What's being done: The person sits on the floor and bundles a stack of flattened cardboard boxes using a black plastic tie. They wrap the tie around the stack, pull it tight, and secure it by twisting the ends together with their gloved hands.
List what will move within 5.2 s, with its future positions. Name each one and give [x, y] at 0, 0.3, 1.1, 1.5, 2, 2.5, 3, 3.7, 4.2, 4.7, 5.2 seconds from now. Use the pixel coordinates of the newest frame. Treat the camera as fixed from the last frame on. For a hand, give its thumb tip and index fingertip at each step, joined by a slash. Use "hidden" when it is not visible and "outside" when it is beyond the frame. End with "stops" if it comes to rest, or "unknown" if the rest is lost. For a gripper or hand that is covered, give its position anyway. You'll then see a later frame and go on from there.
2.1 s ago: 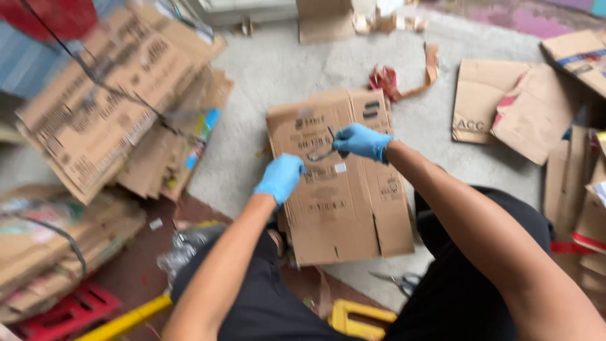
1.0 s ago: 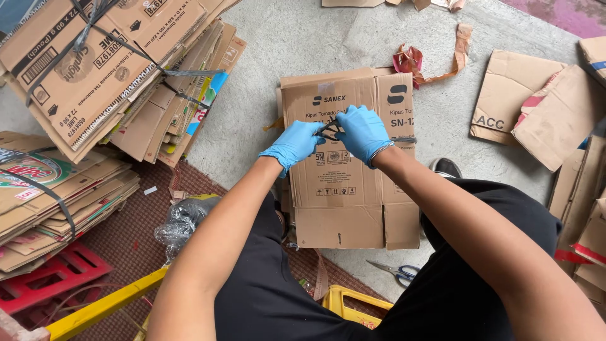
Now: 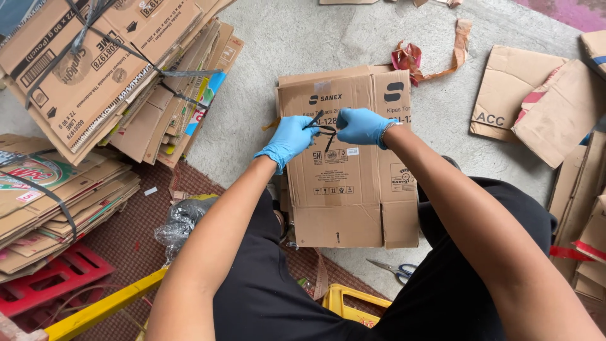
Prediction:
black plastic tie: [325, 128] [333, 130] [332, 130] [325, 127] [321, 125] [318, 122] [329, 118] [322, 116] [324, 116] [317, 114] [292, 142]
left hand: [318, 130]/[320, 134] [321, 127]/[323, 134] [326, 128]/[329, 133] [320, 127]/[325, 132] [315, 126]/[323, 127] [312, 122]/[317, 121] [324, 122]/[328, 117] [318, 117]/[322, 111] [322, 115]/[324, 114] [317, 107]/[317, 107] [288, 134]/[286, 136]
right hand: [335, 136]/[341, 129] [345, 132]/[342, 131] [342, 135]/[342, 135] [333, 133]/[332, 131] [327, 128]/[327, 126] [328, 127]/[327, 123] [332, 124]/[333, 121] [327, 122]/[331, 121] [330, 123]/[331, 123] [337, 126]/[320, 118] [301, 148]/[297, 144]

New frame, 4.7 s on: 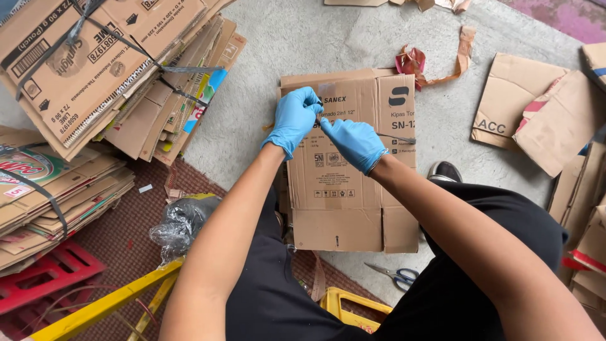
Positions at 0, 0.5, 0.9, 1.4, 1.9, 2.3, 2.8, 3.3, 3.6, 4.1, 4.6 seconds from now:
stack of flattened cardboard boxes: [348, 163] [348, 163] [348, 163] [347, 160] [368, 151] [370, 152] [366, 150] [380, 139] [393, 146] [413, 157] [400, 141]
black plastic tie: [321, 115] [294, 142] [277, 114] [294, 125] [344, 126] [338, 131] [369, 131] [424, 122] [487, 144] outside outside
left hand: [321, 108]/[321, 107] [291, 134]/[289, 136] [274, 109]/[273, 113] [294, 191]/[279, 190] [316, 179]/[292, 185] [380, 165]/[377, 162] [339, 141]/[350, 118] [362, 137]/[376, 117] [368, 130]/[380, 106] [391, 136]/[403, 110] [398, 160]/[406, 150]
right hand: [341, 128]/[325, 119] [302, 149]/[299, 144] [281, 127]/[288, 131] [291, 117]/[298, 126] [349, 120]/[352, 136] [339, 109]/[337, 132] [380, 116]/[381, 140] [458, 108]/[453, 140] [498, 141]/[492, 176] outside outside

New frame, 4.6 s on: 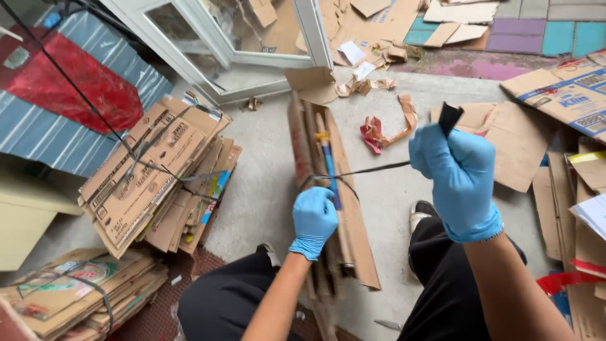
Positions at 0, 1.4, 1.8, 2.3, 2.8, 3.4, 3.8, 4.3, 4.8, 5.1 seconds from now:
stack of flattened cardboard boxes: [331, 189] [355, 198] [329, 204] [304, 205] [316, 207] [322, 206] [318, 204] [322, 203] [347, 209] [344, 209]
black plastic tie: [355, 172] [372, 169] [348, 184] [326, 184] [317, 192] [340, 230] [340, 244] [323, 180] [352, 171] [351, 168]
left hand: [333, 203]/[333, 194] [382, 181]/[361, 167] [321, 185]/[323, 177] [314, 182]/[304, 177] [321, 180]/[313, 186] [323, 193]/[309, 172] [326, 186]/[311, 170] [328, 179]/[330, 184] [358, 177]/[362, 186] [359, 169]/[362, 175]
right hand: [418, 130]/[412, 168] [423, 108]/[414, 149] [388, 136]/[405, 136] [357, 127]/[365, 103] [303, 190]/[318, 200] [315, 183]/[317, 187] [310, 176]/[314, 180] [326, 172]/[323, 170] [367, 152]/[355, 152] [366, 154]/[362, 152]

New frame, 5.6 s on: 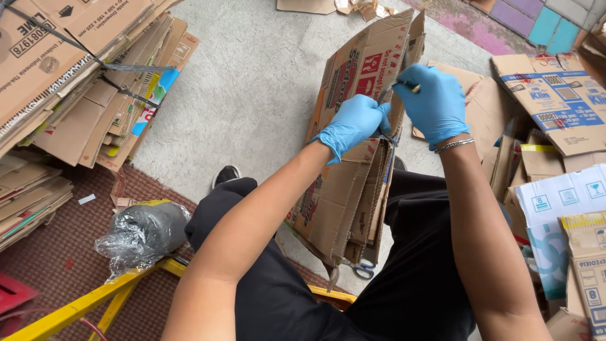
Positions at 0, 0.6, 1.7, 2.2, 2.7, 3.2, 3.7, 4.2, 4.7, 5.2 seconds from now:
stack of flattened cardboard boxes: [358, 153] [355, 149] [359, 131] [356, 132] [362, 150] [366, 152] [359, 149] [356, 139] [349, 144] [344, 142]
black plastic tie: [384, 109] [370, 111] [390, 93] [380, 116] [379, 139] [379, 137] [371, 118] [368, 123] [360, 128] [357, 127]
left hand: [395, 107]/[390, 127] [365, 110]/[365, 115] [386, 97]/[388, 113] [376, 75]/[382, 90] [366, 125]/[370, 131] [359, 121]/[363, 128] [357, 131]/[360, 138] [358, 130]/[357, 147] [345, 125]/[347, 141] [345, 121]/[342, 139]
right hand: [400, 87]/[399, 77] [372, 113]/[373, 109] [370, 129]/[368, 130] [360, 134]/[363, 123] [395, 140]/[394, 133] [392, 137]/[394, 122] [393, 83]/[395, 85] [421, 68]/[407, 77] [377, 92]/[373, 97] [371, 92]/[372, 100]

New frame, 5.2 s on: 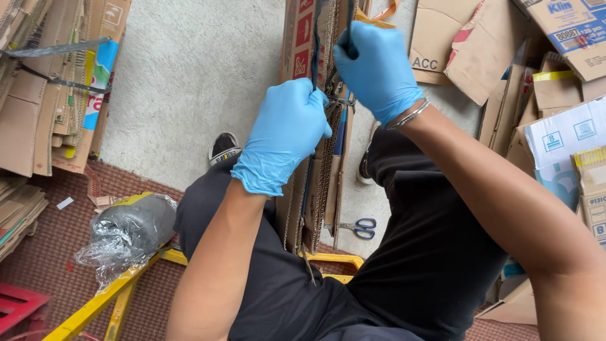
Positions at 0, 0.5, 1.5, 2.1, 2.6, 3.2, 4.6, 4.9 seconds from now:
stack of flattened cardboard boxes: [317, 118] [321, 120] [322, 127] [327, 115] [334, 116] [336, 113] [339, 107] [340, 102]
black plastic tie: [331, 97] [327, 90] [322, 100] [327, 92] [339, 95] [343, 88] [345, 81] [343, 79]
left hand: [313, 92]/[313, 118] [315, 93]/[318, 115] [299, 96]/[310, 115] [310, 87]/[316, 101] [319, 92]/[318, 100] [339, 102]/[335, 105] [336, 102]/[333, 104] [335, 106]/[331, 105]
right hand: [345, 44]/[347, 56] [331, 77]/[347, 80] [335, 87]/[342, 88] [330, 95]/[332, 91] [347, 86]/[357, 95] [347, 87]/[352, 93] [352, 86]/[345, 80] [349, 83]/[349, 85]

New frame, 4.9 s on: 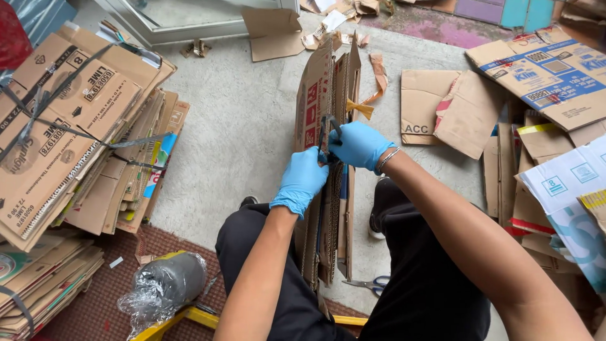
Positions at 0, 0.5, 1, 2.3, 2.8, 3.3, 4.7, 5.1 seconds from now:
black plastic tie: [327, 147] [332, 160] [329, 160] [333, 155] [329, 149] [335, 151] [324, 154] [334, 160]
left hand: [323, 166]/[320, 166] [326, 174]/[322, 169] [325, 176]/[322, 172] [334, 164]/[329, 170] [327, 162]/[328, 167] [329, 163]/[329, 167] [316, 149]/[308, 162] [319, 150]/[319, 159]
right hand: [331, 149]/[333, 151] [345, 148]/[349, 146] [339, 162]/[341, 158] [336, 153]/[338, 158] [332, 158]/[329, 159] [336, 149]/[333, 152] [332, 124]/[333, 142] [350, 145]/[352, 142]

